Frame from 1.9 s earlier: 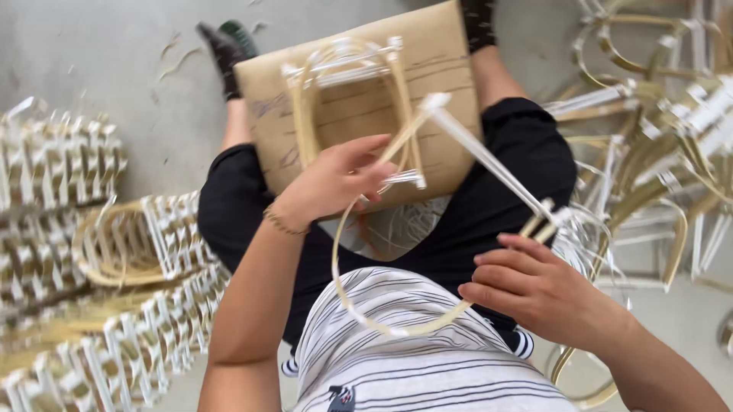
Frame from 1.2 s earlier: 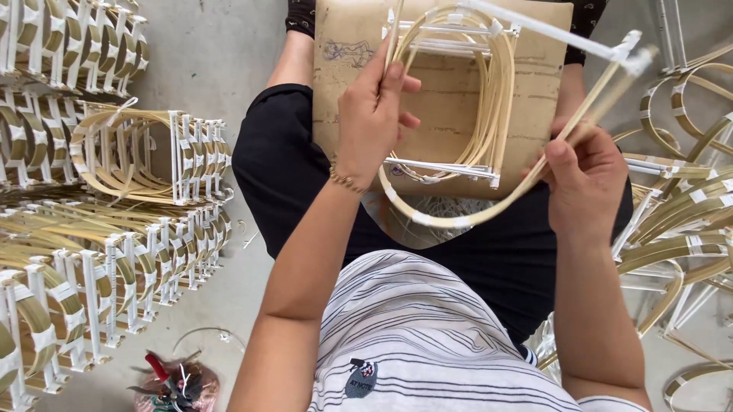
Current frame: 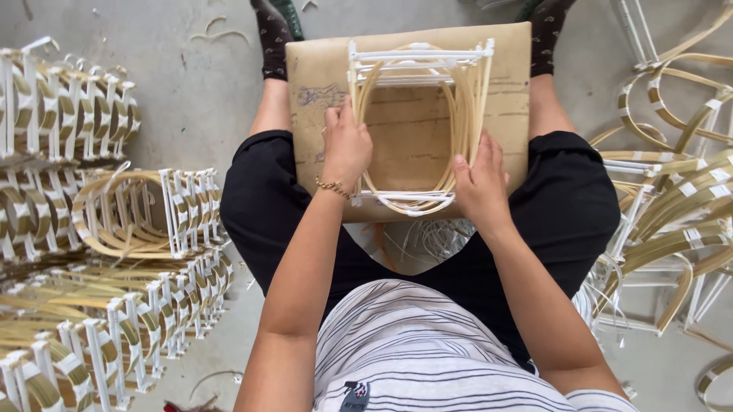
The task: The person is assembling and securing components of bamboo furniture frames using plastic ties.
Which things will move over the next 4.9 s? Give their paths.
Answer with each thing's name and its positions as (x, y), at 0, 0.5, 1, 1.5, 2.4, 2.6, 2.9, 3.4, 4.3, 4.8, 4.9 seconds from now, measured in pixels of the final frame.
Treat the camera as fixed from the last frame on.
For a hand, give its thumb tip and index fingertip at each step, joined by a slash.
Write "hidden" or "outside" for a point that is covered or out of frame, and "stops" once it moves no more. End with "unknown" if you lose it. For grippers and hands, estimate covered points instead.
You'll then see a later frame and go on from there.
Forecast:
U-shaped bamboo frame with white crossbar: (418, 124) (432, 133) (432, 133) (432, 133) hidden hidden hidden hidden hidden hidden hidden
U-shaped bamboo frame with white crossbar: hidden outside outside (462, 144) (429, 124) (427, 123) (437, 130) stops
U-shaped bamboo frame with white crossbar: hidden hidden hidden hidden hidden hidden hidden (676, 242) (559, 229) (473, 171) (471, 176)
left hand: (362, 126)/(345, 95) (335, 158)/(322, 133) (408, 159)/(421, 143) (393, 164)/(388, 122) (368, 149)/(359, 125) (365, 149)/(356, 124) (377, 154)/(362, 130) (370, 171)/(365, 156) (469, 172)/(455, 121) (393, 88)/(360, 50) (353, 74)/(365, 51)
right hand: (459, 159)/(485, 130) outside (711, 269)/(718, 264) (506, 224)/(546, 166) (487, 173)/(507, 133) (484, 173)/(503, 134) (493, 180)/(513, 143) (687, 251)/outside (714, 222)/(651, 235) (545, 204)/(572, 149) (545, 217)/(565, 161)

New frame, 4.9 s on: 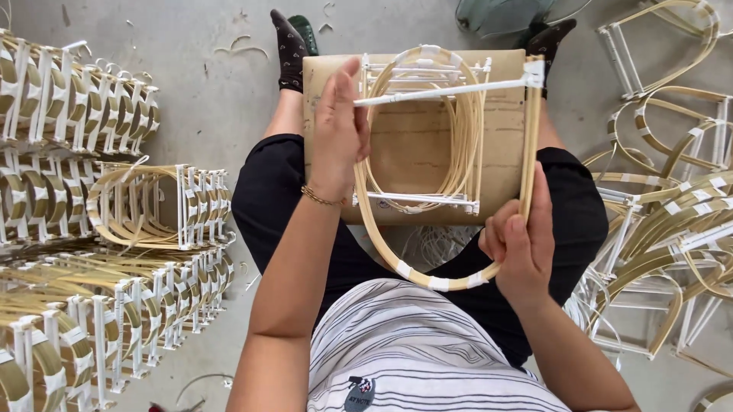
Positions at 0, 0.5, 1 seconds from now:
U-shaped bamboo frame with white crossbar: (449, 177) (456, 111) (425, 110)
left hand: (341, 78)/(354, 59) (390, 112)/(373, 75) (359, 109)/(346, 71)
right hand: (516, 217)/(536, 166) (523, 139)/(548, 103) (470, 133)/(491, 97)

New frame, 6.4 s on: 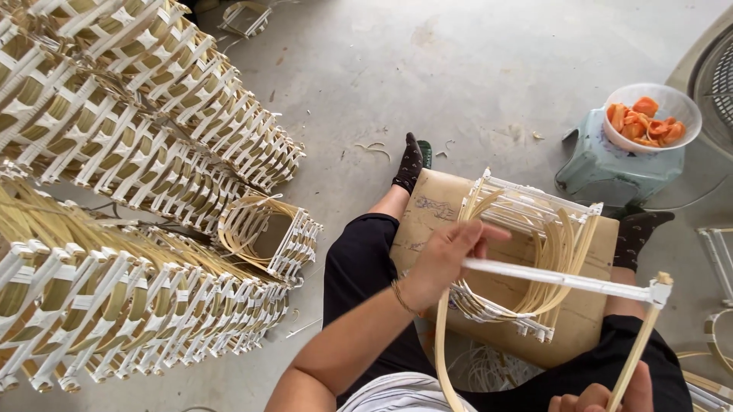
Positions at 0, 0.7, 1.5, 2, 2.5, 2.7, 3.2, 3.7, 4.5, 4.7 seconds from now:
U-shaped bamboo frame with white crossbar: (544, 349) (528, 244) (502, 217) (502, 217) hidden hidden hidden hidden hidden hidden
U-shaped bamboo frame with white crossbar: (544, 346) (530, 237) (536, 222) (504, 251) (483, 249) (567, 269) (552, 256) (521, 221) (537, 213) (536, 214)
left hand: (475, 216)/(503, 231) (454, 227)/(455, 197) (468, 195)/(463, 157) (523, 256)/(520, 211) (494, 223)/(480, 194) (502, 221)/(488, 195) (491, 223)/(485, 199) (470, 210)/(473, 180) stops

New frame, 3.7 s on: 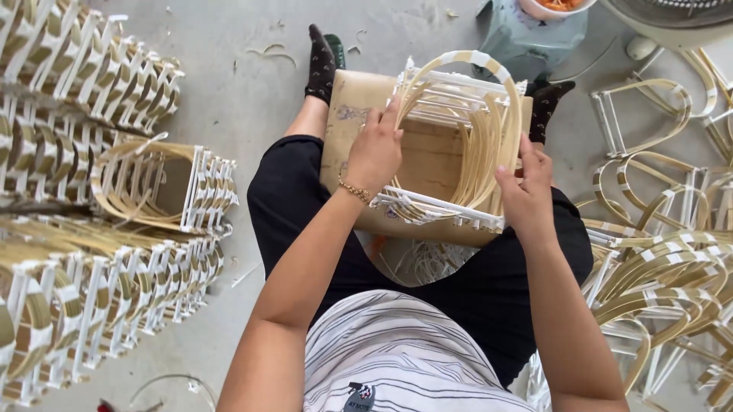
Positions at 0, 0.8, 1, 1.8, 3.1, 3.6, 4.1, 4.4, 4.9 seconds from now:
U-shaped bamboo frame with white crossbar: (452, 140) (462, 131) (460, 132) (481, 171) stops
white plastic tie: hidden hidden hidden hidden (554, 199) (520, 182) (519, 189) (515, 177) (491, 223)
left hand: (398, 134)/(396, 97) (401, 133)/(400, 99) (399, 133)/(397, 99) (383, 126)/(372, 91) (304, 186)/(287, 175) (464, 178)/(463, 185) (453, 204)/(451, 211) (476, 205)/(470, 207) (467, 201)/(462, 203)
right hand: (499, 171)/(520, 132) (502, 166)/(523, 131) (500, 165)/(522, 130) (559, 205)/(568, 179) (529, 182)/(527, 185) (481, 194)/(482, 192) (487, 194)/(483, 194) (488, 193)/(482, 194) (480, 201)/(474, 205)

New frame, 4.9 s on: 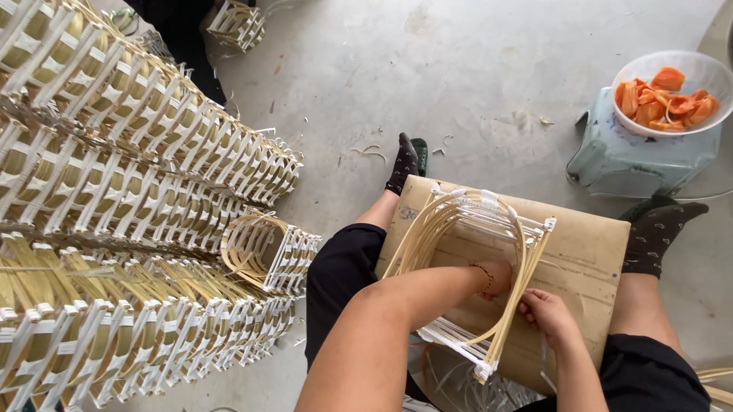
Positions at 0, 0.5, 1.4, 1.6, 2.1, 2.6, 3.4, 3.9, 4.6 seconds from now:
white plastic tie: (536, 320) (536, 310) (561, 283) (578, 290) (533, 268) (500, 280) (533, 274) (567, 275) (534, 287)
left hand: (509, 288)/(505, 289) (485, 278)/(486, 274) (486, 279)/(482, 275) (490, 270)/(491, 271) (480, 263)/(478, 262) (502, 231)/(511, 268) (495, 244)/(493, 250) (526, 263)/(542, 265) (503, 258)/(504, 273)
right hand: (521, 291)/(513, 295) (545, 314)/(551, 315) (614, 312)/(611, 289) (664, 305)/(659, 297) (566, 282)/(565, 259) (508, 285)/(505, 283) (551, 296)/(553, 286) (578, 288)/(560, 282) (572, 275)/(564, 290)

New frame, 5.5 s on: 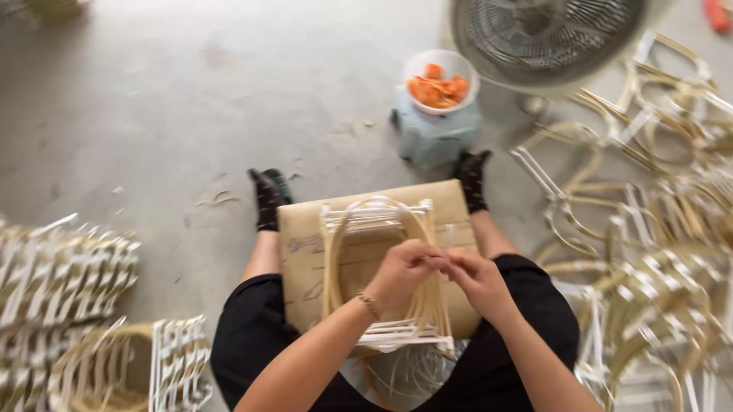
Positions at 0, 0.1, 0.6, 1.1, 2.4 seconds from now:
left hand: (440, 261)/(443, 259) (440, 262)/(443, 258) (438, 274)/(452, 260) (429, 271)/(433, 264) (428, 267)/(422, 264)

